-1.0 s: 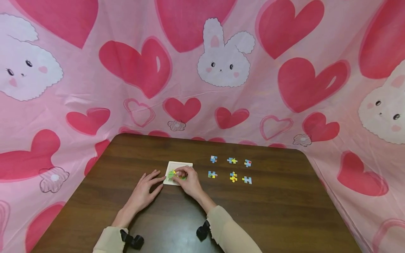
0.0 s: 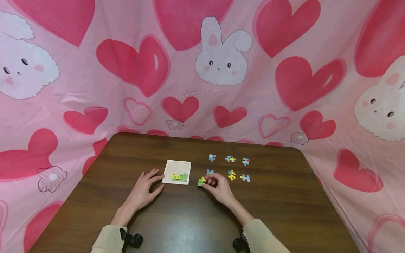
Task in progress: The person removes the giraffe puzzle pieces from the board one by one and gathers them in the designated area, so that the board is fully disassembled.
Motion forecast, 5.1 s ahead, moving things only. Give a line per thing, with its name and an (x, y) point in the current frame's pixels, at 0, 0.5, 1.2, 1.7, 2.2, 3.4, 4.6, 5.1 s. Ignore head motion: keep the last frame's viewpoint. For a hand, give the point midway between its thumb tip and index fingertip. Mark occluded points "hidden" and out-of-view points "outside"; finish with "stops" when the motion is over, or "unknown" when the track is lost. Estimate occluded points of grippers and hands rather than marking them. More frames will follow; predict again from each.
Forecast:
green and yellow corner puzzle piece: (201, 181) (207, 190) stops
yellow and green edge puzzle piece: (176, 177) (176, 177) (176, 177) (176, 177) (176, 177) (174, 179) (177, 174) (185, 168)
right hand: (203, 185) (209, 193) (205, 190) (183, 183) (174, 181) (174, 182) (176, 177) (185, 171)

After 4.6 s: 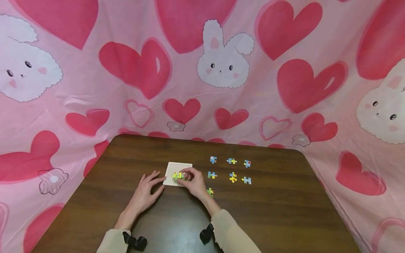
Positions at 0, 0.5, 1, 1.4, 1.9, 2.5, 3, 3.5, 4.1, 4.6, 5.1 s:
yellow and green edge puzzle piece: (178, 176) (186, 171) (199, 176) (211, 182) (224, 189) (230, 195) stops
right hand: (177, 179) (186, 173) (200, 179) (211, 185) (225, 193) (231, 199) (232, 201) (224, 193) (193, 183) (186, 182) (181, 184)

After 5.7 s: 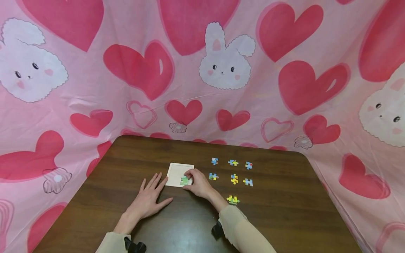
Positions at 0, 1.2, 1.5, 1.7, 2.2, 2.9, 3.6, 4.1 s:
green corner puzzle piece: (185, 181) (183, 182) (185, 182) (185, 182) (187, 182) (209, 184) (242, 193) hidden
right hand: (182, 184) (182, 185) (182, 185) (183, 186) (185, 184) (209, 187) (242, 196) unknown

